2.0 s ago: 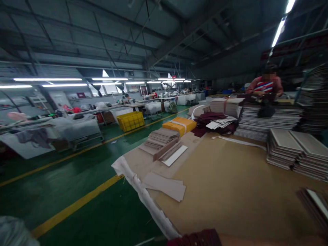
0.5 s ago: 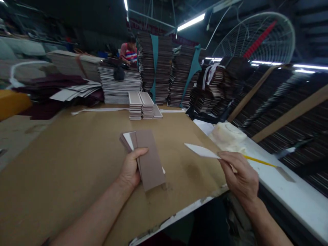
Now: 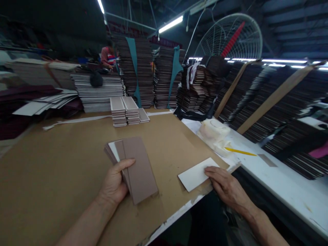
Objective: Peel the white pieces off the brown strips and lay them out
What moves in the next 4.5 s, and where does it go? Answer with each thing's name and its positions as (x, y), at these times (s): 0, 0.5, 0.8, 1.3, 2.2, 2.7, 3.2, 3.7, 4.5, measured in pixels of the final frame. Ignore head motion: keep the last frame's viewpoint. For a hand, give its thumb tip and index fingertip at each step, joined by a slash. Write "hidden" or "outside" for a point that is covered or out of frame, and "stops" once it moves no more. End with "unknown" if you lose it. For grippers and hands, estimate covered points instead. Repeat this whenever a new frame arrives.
stack of brown and white strips: (134, 167) (137, 179) (139, 179) (139, 170) (141, 172) (139, 170) (135, 177) (139, 171) (133, 176)
white-faced brown strip: (198, 174) (186, 183) stops
white-faced brown strip: hidden (124, 186) (150, 166) (182, 160) (172, 164) stops
white-faced brown strip: hidden hidden hidden hidden (171, 132) (171, 150) (161, 150) stops
white-faced brown strip: hidden hidden hidden hidden (134, 174) (135, 170) (136, 172) (166, 135) (154, 140)
left hand: (135, 162)/(136, 152) (146, 172)/(150, 165) (144, 163)/(150, 163) (139, 161)/(143, 155) (139, 159)/(147, 158) (142, 161)/(144, 156) (142, 161)/(142, 158) (138, 158)/(142, 155) (135, 155)/(137, 153)
right hand: (213, 179)/(205, 174) (161, 181)/(158, 175) (172, 160)/(173, 169) (194, 161)/(191, 164) (184, 139)/(181, 139) (185, 150)/(182, 154) (156, 161)/(161, 167) (168, 129)/(171, 130) (145, 152)/(152, 155)

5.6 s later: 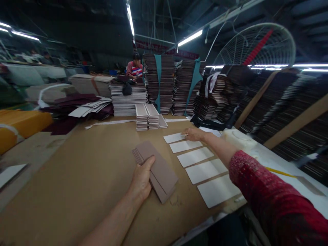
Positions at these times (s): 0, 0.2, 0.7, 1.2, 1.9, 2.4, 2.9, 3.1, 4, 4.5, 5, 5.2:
stack of brown and white strips: (156, 171) (156, 171) (157, 172) (157, 174) (153, 177) (156, 174) (157, 174) (156, 175) (149, 169) (143, 195) outside outside
white-faced brown strip: (176, 140) (177, 137) (174, 138) (175, 140) (182, 143) stops
white-faced brown strip: hidden hidden hidden hidden (160, 162) (172, 133) (172, 135) (172, 134) (178, 135) stops
white-faced brown strip: hidden hidden hidden hidden hidden hidden hidden hidden (151, 165) (155, 171) (143, 238) outside
left hand: (156, 157)/(154, 155) (156, 157)/(154, 155) (157, 157)/(156, 155) (156, 158)/(156, 156) (154, 156)/(153, 155) (155, 159)/(156, 157) (155, 159)/(157, 157) (156, 159)/(157, 158) (148, 152)/(146, 151) (137, 175)/(139, 171) outside outside

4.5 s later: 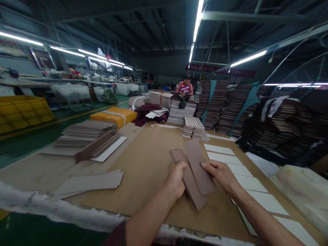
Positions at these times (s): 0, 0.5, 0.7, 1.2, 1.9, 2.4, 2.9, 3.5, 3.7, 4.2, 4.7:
stack of brown and white strips: (189, 180) (125, 210) (138, 223) (180, 242) (153, 243) (145, 243) (161, 231) (167, 224) (163, 222) (157, 193) (150, 220)
white-faced brown strip: (199, 167) (187, 207) (186, 209) (194, 215) stops
white-faced brown strip: hidden hidden hidden outside (196, 174) (184, 185) (194, 190) stops
white-faced brown strip: hidden hidden hidden hidden hidden hidden hidden hidden (171, 223) (176, 212) (196, 159)
left hand: (186, 165)/(188, 162) (124, 194)/(126, 181) (139, 201)/(143, 190) (185, 213)/(183, 210) (150, 208)/(154, 199) (143, 209)/(147, 202) (163, 198)/(163, 197) (176, 204)/(177, 201) (171, 197)/(174, 193) (170, 194)/(167, 192) (149, 195)/(156, 190)
right hand: (203, 162)/(204, 170) (194, 221)/(189, 214) (192, 226)/(190, 220) (190, 230)/outside (206, 185)/(200, 181) (195, 191)/(191, 193) (182, 215)/(175, 211) (174, 228)/(175, 216) (179, 233)/(172, 232) (182, 216)/(172, 207) (202, 163)/(199, 163)

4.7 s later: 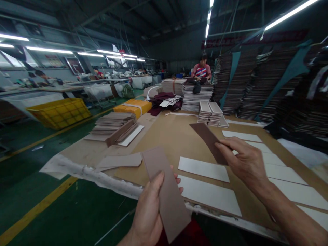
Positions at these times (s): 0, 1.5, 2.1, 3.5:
stack of brown and white strips: (166, 193) (182, 184) (173, 187) hidden
white-faced brown strip: (210, 143) (202, 153) stops
white-faced brown strip: hidden (186, 178) (211, 139) (201, 142)
white-faced brown strip: hidden hidden (173, 187) (200, 128)
left hand: (164, 173)/(170, 169) (190, 183)/(195, 187) (170, 166)/(179, 174) (170, 163)/(172, 167)
right hand: (217, 147)/(214, 147) (192, 175)/(196, 189) (209, 137)/(207, 139) (212, 134)/(206, 134)

